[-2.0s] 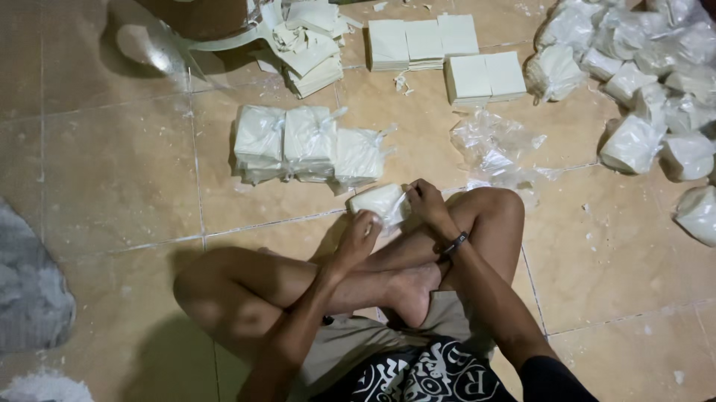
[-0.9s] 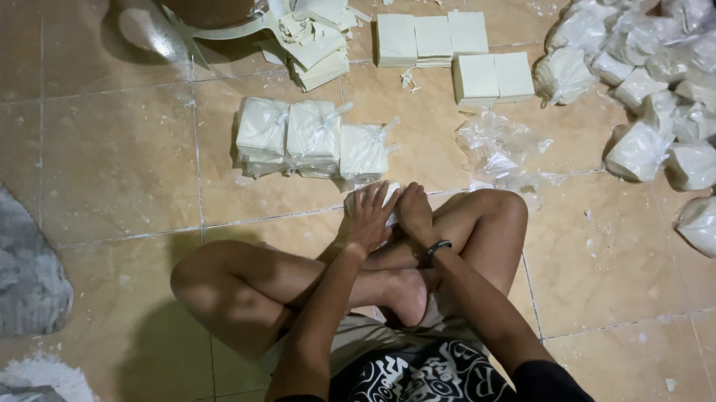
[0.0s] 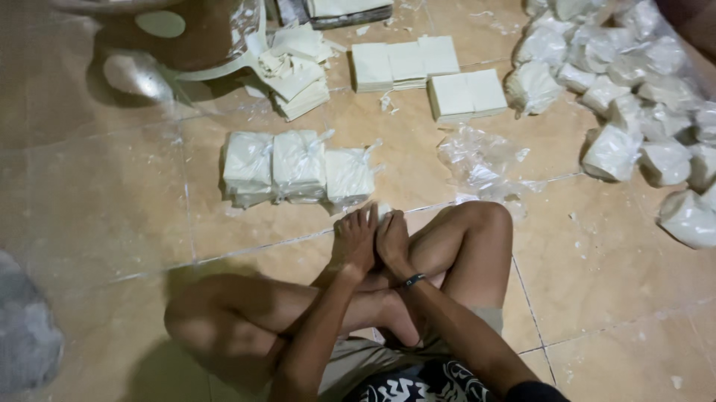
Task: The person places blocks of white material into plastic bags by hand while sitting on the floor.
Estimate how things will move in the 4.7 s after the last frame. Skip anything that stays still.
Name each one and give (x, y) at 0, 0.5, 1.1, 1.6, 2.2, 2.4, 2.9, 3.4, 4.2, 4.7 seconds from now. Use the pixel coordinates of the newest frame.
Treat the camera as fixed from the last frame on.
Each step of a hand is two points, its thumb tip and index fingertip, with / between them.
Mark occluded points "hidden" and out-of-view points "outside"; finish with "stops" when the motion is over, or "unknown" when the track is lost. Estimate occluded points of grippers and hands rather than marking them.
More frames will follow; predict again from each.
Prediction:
bagged stack of white sheets: (376, 220) (366, 222) (369, 227) (364, 230) (365, 231) (365, 230) (358, 227) stops
left hand: (366, 244)/(375, 206) (369, 242)/(384, 201) (378, 261)/(368, 248) (381, 255)/(376, 250) (382, 245)/(378, 255) (382, 248)/(378, 258) (361, 248)/(352, 250) (358, 245)/(350, 247) (342, 257)/(346, 263) (357, 227)/(364, 237)
right hand: (390, 211)/(388, 218) (388, 211)/(391, 216) (392, 202)/(397, 210) (389, 214)/(391, 214) (396, 225)/(387, 219) (394, 228)/(392, 223) (375, 234)/(376, 229) (375, 232)/(377, 229) (380, 240)/(383, 230) (385, 224)/(387, 230)

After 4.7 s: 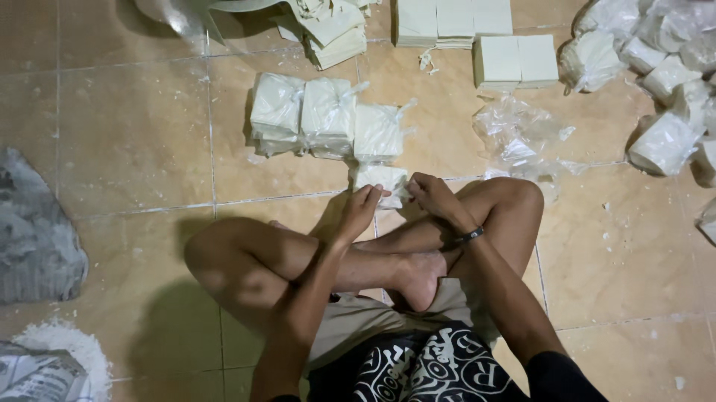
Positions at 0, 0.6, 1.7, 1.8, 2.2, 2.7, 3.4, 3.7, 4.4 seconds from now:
left hand: (383, 185)/(388, 197) (381, 190)/(389, 184) (383, 184)/(386, 191) (385, 182)/(387, 191) (386, 182)/(385, 192) (379, 184)/(378, 194) (373, 187)/(380, 193) (380, 196)/(384, 195) (398, 217)/(392, 192)
right hand: (410, 186)/(411, 193) (380, 189)/(386, 189) (393, 178)/(394, 177) (392, 176)/(393, 178) (398, 174)/(394, 176) (392, 183)/(390, 187) (384, 202)/(386, 200) (389, 199)/(389, 199) (387, 196)/(385, 201)

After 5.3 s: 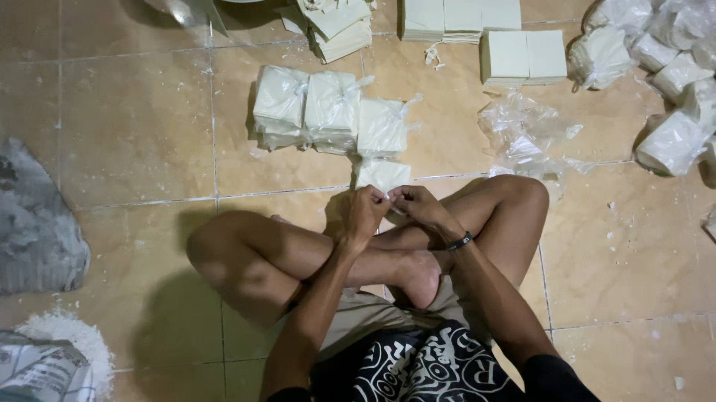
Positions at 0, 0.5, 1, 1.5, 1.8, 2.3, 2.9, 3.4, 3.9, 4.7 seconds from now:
bagged stack of white sheets: (383, 180) (382, 180) (384, 182) (394, 190) (403, 159) (380, 111) (381, 114) (383, 120) stops
clear plastic bag: (543, 170) (543, 170) (543, 170) (543, 170) (543, 170) (543, 170) (543, 170) (540, 165) (502, 153) (471, 136)
crumpled clear plastic bags: (522, 125) (522, 125) (522, 125) (522, 125) (522, 125) (522, 125) (522, 125) (522, 125) (517, 106) (496, 93)
left hand: (390, 199)/(385, 200) (383, 200)/(375, 203) (375, 175)/(362, 183) (377, 170)/(358, 180) (391, 143)/(384, 156) (378, 128)/(360, 115) (398, 147)/(386, 114) (414, 181)/(407, 149) (473, 185)/(473, 166) (447, 133)/(444, 103)
right hand: (392, 199)/(387, 198) (400, 196)/(400, 197) (387, 179)/(405, 187) (394, 188)/(403, 177) (437, 116)/(407, 136) (384, 108)/(401, 104) (414, 129)/(417, 112) (550, 157)/(541, 165) (514, 145)/(546, 124) (496, 133)/(506, 136)

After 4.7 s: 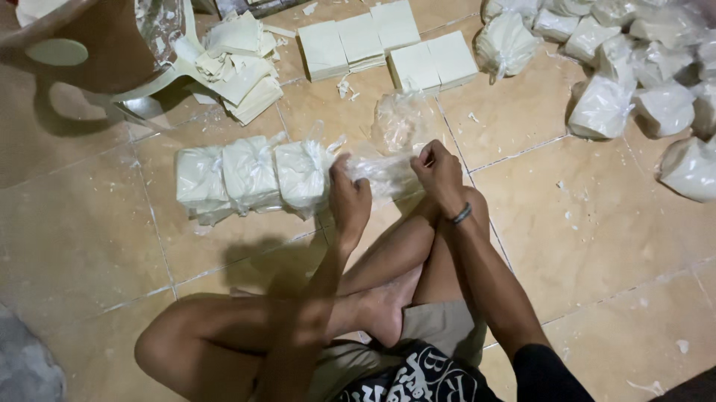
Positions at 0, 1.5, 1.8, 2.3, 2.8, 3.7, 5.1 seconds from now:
stack of white square sheets: (414, 68) (413, 72) (416, 71) (418, 69) (417, 66) (413, 62) (436, 190)
clear plastic bag: (384, 175) (402, 163) stops
crumpled clear plastic bags: (403, 121) (348, 122) stops
left hand: (356, 181)/(346, 153) (402, 74)/(402, 90) (409, 69)/(407, 86) (421, 62)/(413, 77) (415, 62)/(411, 79) (423, 46)/(399, 57) (436, 159)/(422, 124)
right hand: (413, 160)/(423, 160) (435, 88)/(426, 101) (438, 85)/(431, 95) (440, 78)/(430, 88) (436, 85)/(431, 89) (444, 78)/(422, 93) (435, 188)/(429, 185)

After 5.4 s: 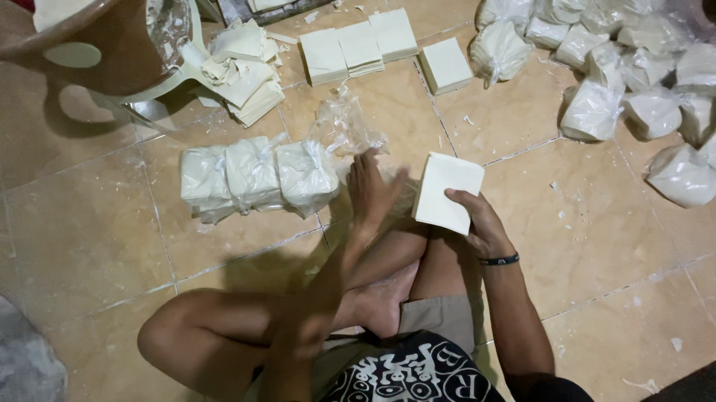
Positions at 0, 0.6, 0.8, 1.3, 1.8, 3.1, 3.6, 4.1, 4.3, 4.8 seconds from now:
stack of white square sheets: (449, 193) (399, 230) (380, 230) (375, 240) (363, 235) (342, 237) (328, 239) (324, 234) (328, 233) (298, 246)
clear plastic bag: (380, 188) (368, 188) (340, 200) (332, 227) (352, 239) (352, 246) (348, 250) (326, 244) (330, 243) (314, 250)
left hand: (407, 174)/(378, 152) (365, 208)/(369, 203) (345, 238)/(351, 235) (342, 274)/(337, 262) (392, 311)/(391, 308) (356, 289)/(352, 294) (381, 314)/(357, 305) (330, 303)/(331, 305) (326, 295)/(330, 292) (331, 297)/(322, 280)
right hand: (446, 190)/(447, 179) (402, 224)/(391, 228) (384, 221)/(374, 229) (380, 228)/(376, 234) (365, 237)/(361, 246) (343, 231)/(353, 238) (334, 244)/(338, 226) (347, 216)/(338, 213) (345, 220)/(348, 211) (357, 244)/(374, 216)

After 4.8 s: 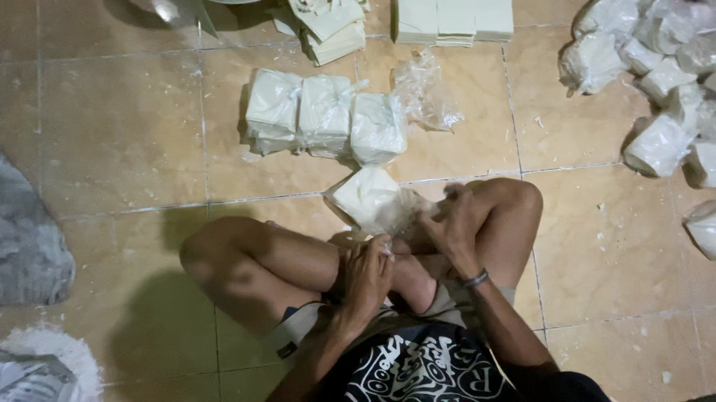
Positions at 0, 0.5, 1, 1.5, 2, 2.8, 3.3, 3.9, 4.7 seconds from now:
left hand: (393, 255)/(387, 236) (381, 261)/(376, 255) (397, 261)/(388, 257) (380, 186)/(382, 181) (367, 185)/(371, 177) (366, 183)/(365, 177) (363, 186)/(363, 181) (361, 184)/(364, 175) (373, 184)/(372, 179)
right hand: (424, 211)/(449, 189) (437, 225)/(441, 212) (387, 222)/(374, 186) (405, 217)/(411, 214) (415, 222)/(411, 218) (401, 226)/(404, 220) (405, 174)/(402, 184) (414, 195)/(417, 191) (384, 190)/(376, 187)

